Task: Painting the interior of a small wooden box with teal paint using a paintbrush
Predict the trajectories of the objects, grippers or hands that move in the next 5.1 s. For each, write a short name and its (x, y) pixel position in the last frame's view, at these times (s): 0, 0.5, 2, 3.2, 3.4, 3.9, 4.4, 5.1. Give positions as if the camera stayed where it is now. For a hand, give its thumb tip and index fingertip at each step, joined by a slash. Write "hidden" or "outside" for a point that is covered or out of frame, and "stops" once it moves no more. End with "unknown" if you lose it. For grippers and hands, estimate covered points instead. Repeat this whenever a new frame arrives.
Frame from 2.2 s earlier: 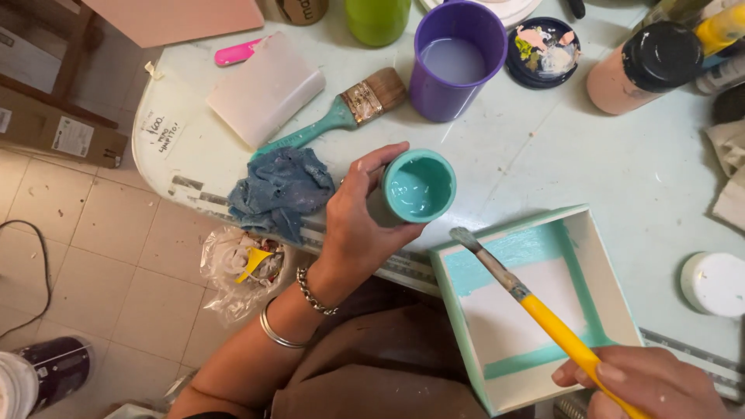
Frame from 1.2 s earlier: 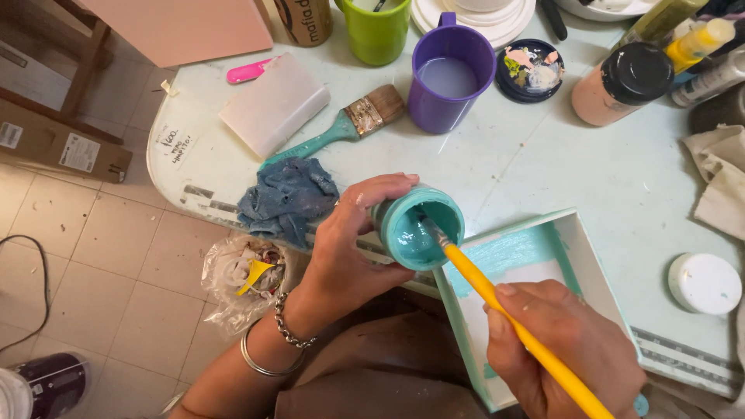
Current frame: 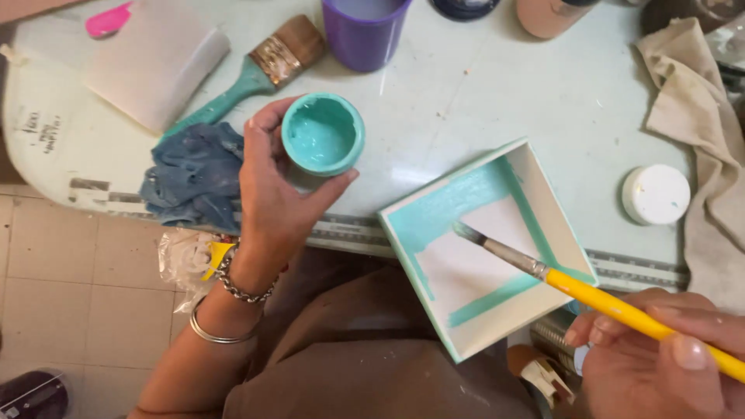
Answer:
yellow-handled paintbrush: (601, 300) (538, 322) (563, 313) (516, 330) (572, 323) (575, 317) (544, 312) (544, 305)
left hand: (355, 174)/(295, 105) (359, 243)/(320, 222) (434, 329)/(442, 305) (435, 328)/(442, 305) (434, 326)/(443, 295) stops
right hand: (676, 340)/(660, 318) (532, 324)/(531, 301) (569, 337)/(577, 329) (532, 354)/(536, 340) (579, 349)/(590, 341) (578, 338)/(587, 329) (545, 338)/(558, 323) (557, 334)/(569, 321)

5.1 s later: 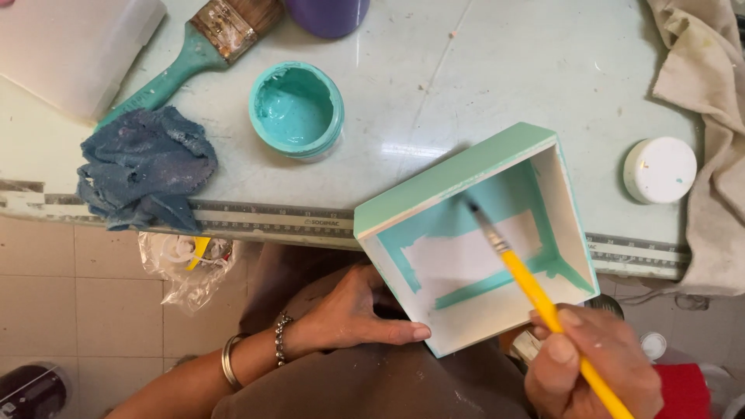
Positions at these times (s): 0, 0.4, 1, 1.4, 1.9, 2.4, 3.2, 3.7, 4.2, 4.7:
yellow-handled paintbrush: (544, 306) (536, 312) (578, 302) (521, 329) (501, 327) (538, 330) (532, 330) (519, 321) (560, 306) (585, 291)
right hand: (557, 338)/(570, 323) (541, 326)/(534, 310) (597, 331)/(599, 327) (517, 330)/(519, 317) (507, 343)/(512, 325) (543, 320)/(536, 336) (531, 316)/(502, 342) (502, 299)/(494, 311) (550, 284)/(570, 300) (597, 267)/(572, 311)

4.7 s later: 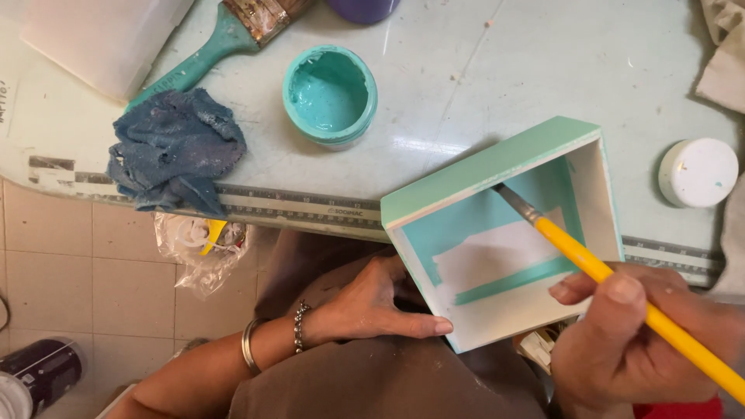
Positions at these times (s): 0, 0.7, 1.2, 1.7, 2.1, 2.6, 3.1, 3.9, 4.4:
small jar of teal paint: (331, 97) (331, 97) (331, 97) (331, 97) (321, 148) (321, 196) (333, 207) (338, 203) (348, 211)
yellow-handled paintbrush: (623, 291) (562, 347) (629, 326) (598, 271) (524, 295) (430, 337) (495, 314) (509, 321) (490, 342)
left hand: (445, 328)/(459, 284) (445, 325)/(453, 298) (449, 320)/(459, 280) (359, 172)/(257, 81) (351, 165)/(276, 96) (352, 213)/(264, 150) (366, 225)/(280, 160) (373, 222)/(287, 154) (380, 229)/(303, 168)
right hand: (639, 266)/(607, 311) (558, 324)/(547, 336) (716, 351)/(637, 359) (639, 308)/(584, 329) (546, 321)/(543, 295) (435, 342)/(434, 321) (486, 321)/(499, 292) (515, 336)/(529, 310) (482, 349)/(467, 334)

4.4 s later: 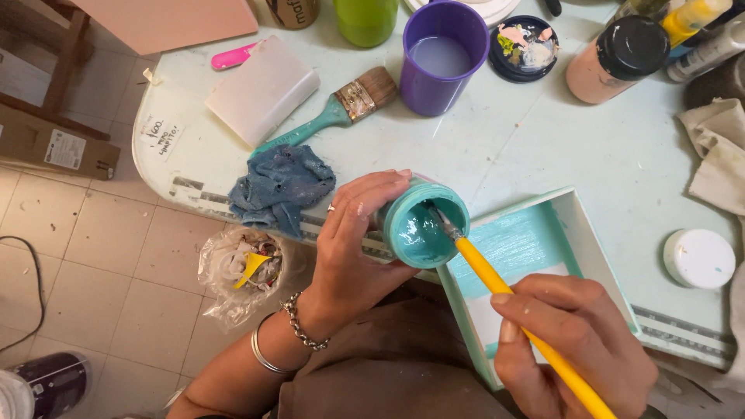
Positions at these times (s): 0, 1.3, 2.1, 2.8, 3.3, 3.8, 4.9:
small jar of teal paint: (424, 223) (428, 226) (424, 230) (415, 225) (419, 227) (409, 227) (410, 234)
yellow-handled paintbrush: (519, 313) (487, 324) (581, 297) (606, 316) (612, 316) (574, 304) (551, 315)
left hand: (441, 243)/(403, 190) (448, 260)/(408, 191) (445, 258)/(403, 196) (427, 236)/(397, 194) (415, 226)/(405, 196) (430, 246)/(385, 197) (425, 248)/(391, 202)
right hand: (514, 319)/(504, 306) (486, 334)/(486, 310) (615, 306)/(617, 297) (688, 362)/(661, 328) (651, 334)/(637, 310) (653, 330)/(633, 306) (509, 288)/(513, 281)

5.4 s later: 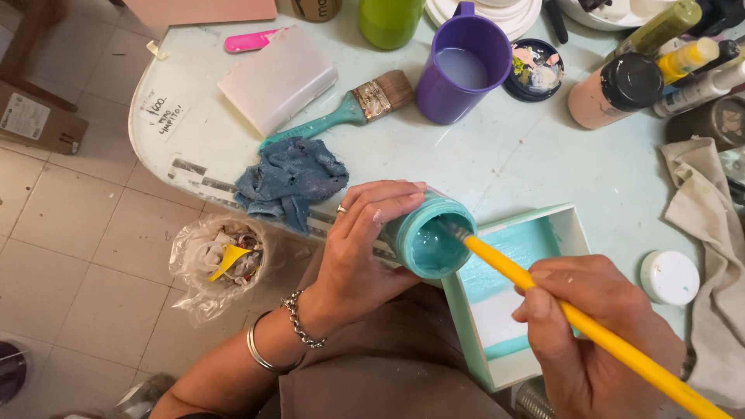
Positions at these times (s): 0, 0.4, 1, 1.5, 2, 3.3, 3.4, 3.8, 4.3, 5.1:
small jar of teal paint: (432, 234) (431, 233) (428, 234) (427, 233) (429, 235) (420, 227) (419, 228) stops
yellow-handled paintbrush: (584, 320) (579, 323) (579, 330) (582, 327) (590, 332) (586, 295) (582, 284) (589, 280) (583, 294) (555, 325)
left hand: (447, 253)/(418, 201) (445, 251)/(414, 200) (443, 251)/(414, 200) (433, 239)/(416, 203) (428, 235)/(416, 206) (407, 218)/(412, 200) (403, 218)/(411, 202) (403, 217)/(408, 202) (408, 220)/(406, 201) (402, 220)/(403, 200)
right hand: (540, 295)/(540, 292) (540, 298)/(544, 290) (530, 297)/(535, 295) (544, 301)/(549, 291) (527, 295)/(525, 296) (616, 281)/(614, 300) (610, 267)/(625, 290) (647, 257)/(648, 285) (624, 276)/(595, 309) (562, 333)/(569, 319)

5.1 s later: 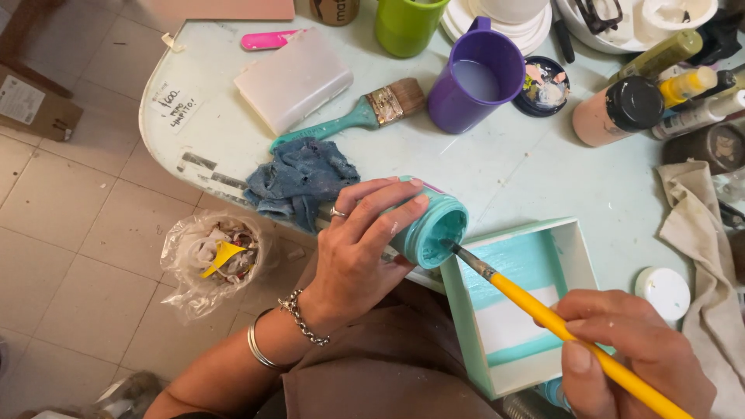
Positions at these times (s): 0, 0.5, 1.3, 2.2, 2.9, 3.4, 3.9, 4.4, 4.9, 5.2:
yellow-handled paintbrush: (566, 328) (591, 324) (598, 280) (602, 247) (612, 234) (605, 243) (600, 260) (602, 266) (601, 290) (598, 318)
right hand: (574, 336)/(579, 323) (627, 328)/(611, 323) (628, 267)/(599, 300) (625, 217)/(618, 229) (614, 211)/(625, 228) (608, 218)/(618, 231) (522, 240)/(531, 251) (528, 243)/(532, 243) (529, 274)/(533, 257) (527, 290)/(519, 275)

